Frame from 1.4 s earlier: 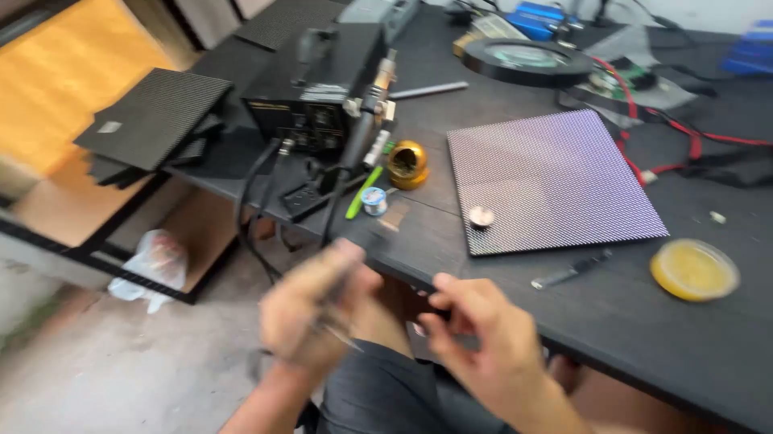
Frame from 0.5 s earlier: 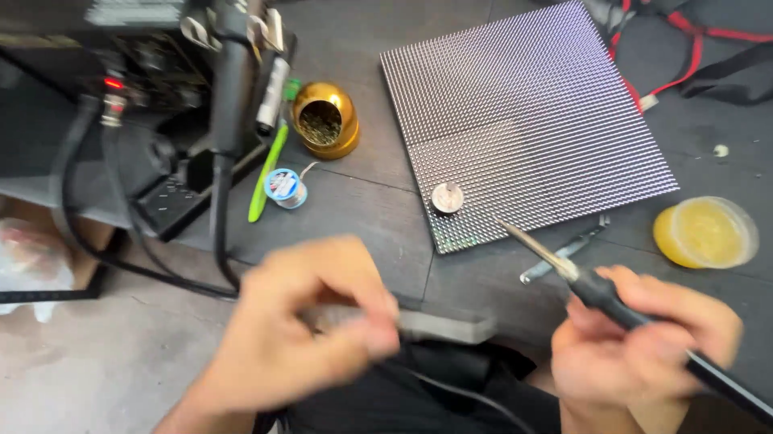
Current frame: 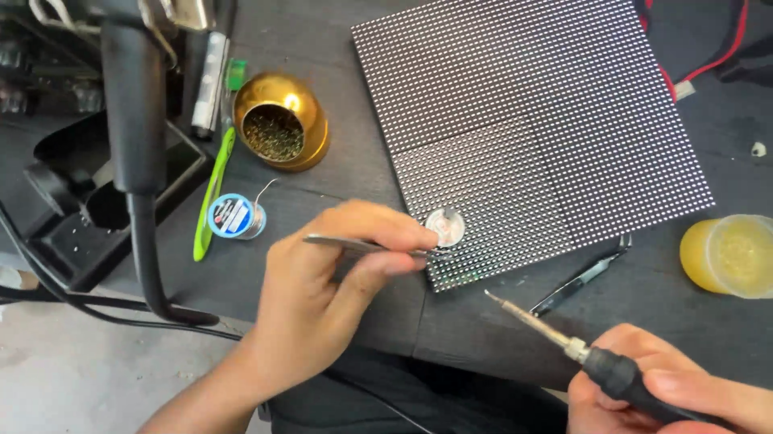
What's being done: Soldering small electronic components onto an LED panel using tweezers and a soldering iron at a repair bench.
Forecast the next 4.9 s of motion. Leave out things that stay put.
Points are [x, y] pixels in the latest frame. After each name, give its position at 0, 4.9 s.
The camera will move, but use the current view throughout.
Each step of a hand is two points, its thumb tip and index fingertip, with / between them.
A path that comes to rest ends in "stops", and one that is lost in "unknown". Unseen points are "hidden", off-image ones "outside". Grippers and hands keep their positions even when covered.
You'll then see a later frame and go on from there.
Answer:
silver tweezers: [374, 247] [414, 240]
left hand: [405, 254]/[414, 242] [436, 241]/[438, 241]

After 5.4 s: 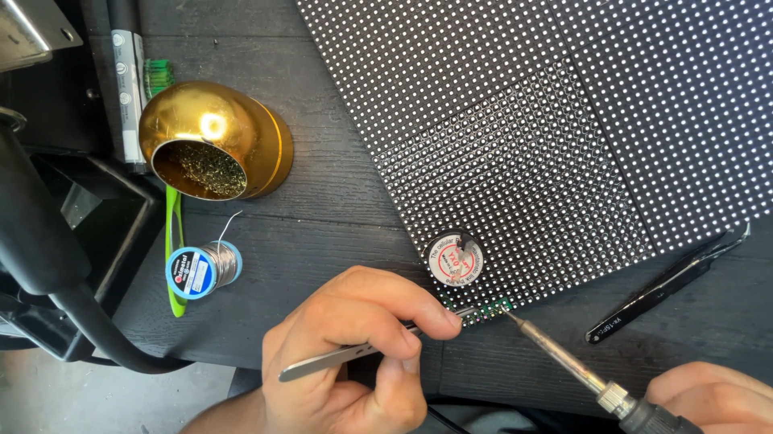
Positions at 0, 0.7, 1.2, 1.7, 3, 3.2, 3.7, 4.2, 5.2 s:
black-handled soldering iron: hidden [646, 424] [644, 427] [638, 417] [563, 351] [552, 339] [544, 337] [543, 338] [594, 355]
silver tweezers: [372, 346] [357, 431] [341, 335] [330, 336] [334, 335] [338, 337] [334, 341] [332, 343] [332, 335]
left hand: [410, 339]/[405, 348] [412, 429]/[392, 419] [365, 339]/[350, 319] [387, 349]/[352, 326] [394, 358]/[364, 333] [401, 361]/[371, 337] [394, 365]/[369, 339] [394, 365]/[368, 342] [389, 348]/[362, 331]

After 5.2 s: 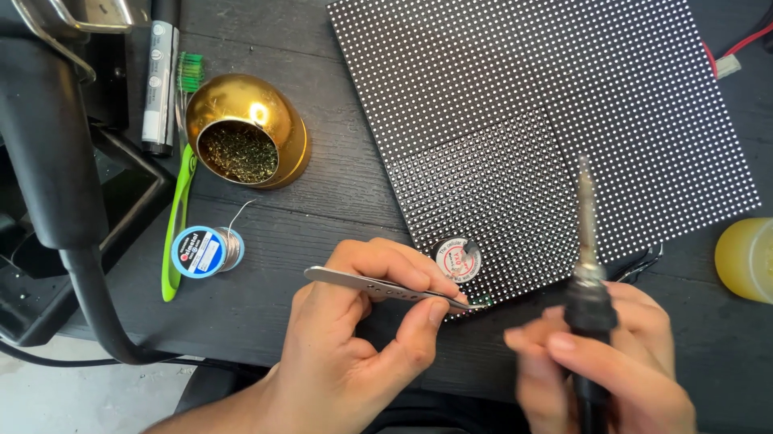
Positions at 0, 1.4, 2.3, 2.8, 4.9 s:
black-handled soldering iron: [591, 313] [598, 387] [586, 382] [583, 380] hidden
silver tweezers: [389, 289] [417, 298] [426, 317] [432, 320] [435, 323]
left hand: [435, 303]/[420, 283] [459, 289]/[449, 281] [472, 299]/[458, 296] stops
right hand: [532, 339]/[557, 349] [624, 388]/[617, 415] [623, 382]/[621, 412] [623, 374]/[620, 411] unknown

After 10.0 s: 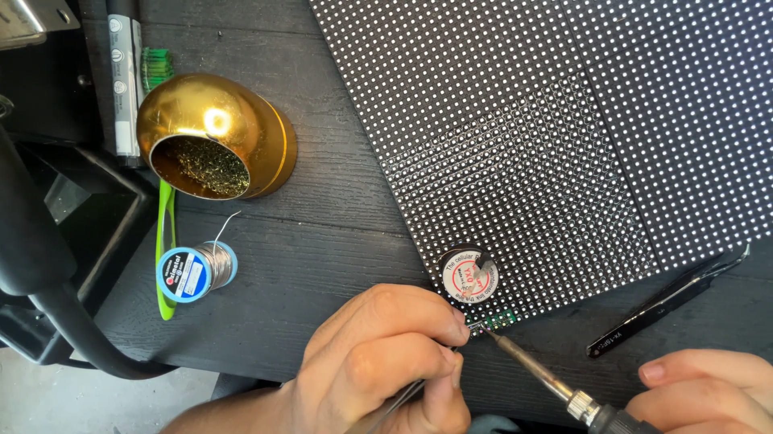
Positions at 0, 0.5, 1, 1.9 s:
right hand: outside outside [657, 426]/outside [666, 409]/[636, 428]

